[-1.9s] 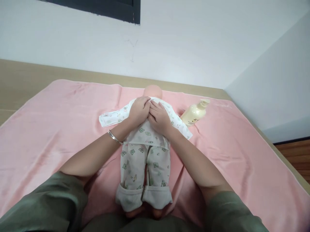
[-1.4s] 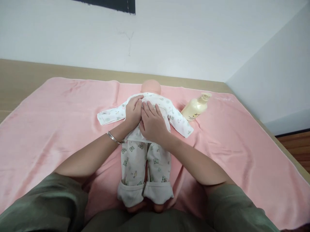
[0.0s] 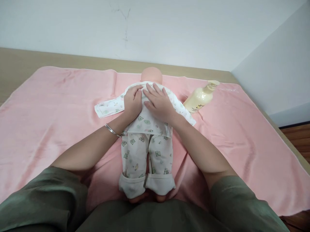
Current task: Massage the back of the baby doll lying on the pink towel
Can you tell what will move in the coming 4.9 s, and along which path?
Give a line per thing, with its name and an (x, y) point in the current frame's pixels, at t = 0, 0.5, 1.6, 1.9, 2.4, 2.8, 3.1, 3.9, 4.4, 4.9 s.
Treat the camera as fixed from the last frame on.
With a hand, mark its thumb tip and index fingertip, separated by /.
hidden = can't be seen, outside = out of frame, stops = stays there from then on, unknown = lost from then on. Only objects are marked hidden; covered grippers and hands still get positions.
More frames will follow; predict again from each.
left hand: (138, 90)/(144, 88) (137, 89)/(143, 88) (139, 92)/(144, 88) (139, 92)/(144, 87) (138, 92)/(144, 88) (138, 92)/(144, 88) (138, 92)/(144, 88) (145, 95)/(146, 86) (148, 101)/(151, 89) (151, 103)/(153, 90)
right hand: (146, 101)/(142, 90) (141, 108)/(136, 97) (140, 112)/(142, 94) (145, 104)/(143, 90) (137, 113)/(140, 95) (140, 109)/(140, 94) (143, 106)/(139, 95) (150, 102)/(154, 90) (155, 96)/(160, 86) (160, 93)/(161, 85)

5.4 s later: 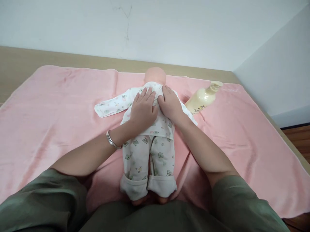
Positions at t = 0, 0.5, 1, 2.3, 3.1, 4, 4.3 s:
left hand: (152, 105)/(154, 92) (151, 105)/(154, 91) (143, 95)/(146, 86) (147, 96)/(151, 88) unknown
right hand: (161, 95)/(161, 87) (161, 95)/(160, 86) (156, 100)/(156, 87) (157, 101)/(157, 89) (158, 99)/(157, 89) (159, 98)/(159, 87) (150, 107)/(149, 93)

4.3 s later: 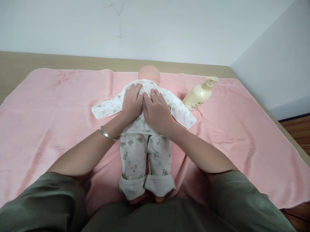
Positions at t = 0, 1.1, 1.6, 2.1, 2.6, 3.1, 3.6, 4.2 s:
left hand: (140, 94)/(142, 84) (147, 102)/(147, 87) (144, 99)/(146, 87) (142, 95)/(146, 84) (141, 95)/(146, 84) (144, 96)/(146, 86) (146, 97)/(144, 86) (147, 100)/(147, 89)
right hand: (147, 105)/(144, 92) (155, 96)/(149, 84) (152, 99)/(149, 86) (149, 103)/(146, 89) (148, 103)/(148, 88) (151, 97)/(154, 85) (154, 92)/(158, 84) (152, 94)/(158, 85)

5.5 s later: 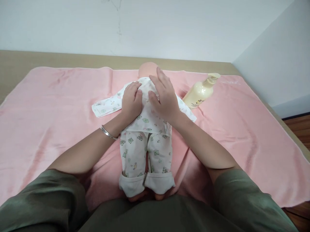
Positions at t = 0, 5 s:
left hand: (139, 90)/(143, 84) (157, 83)/(154, 73)

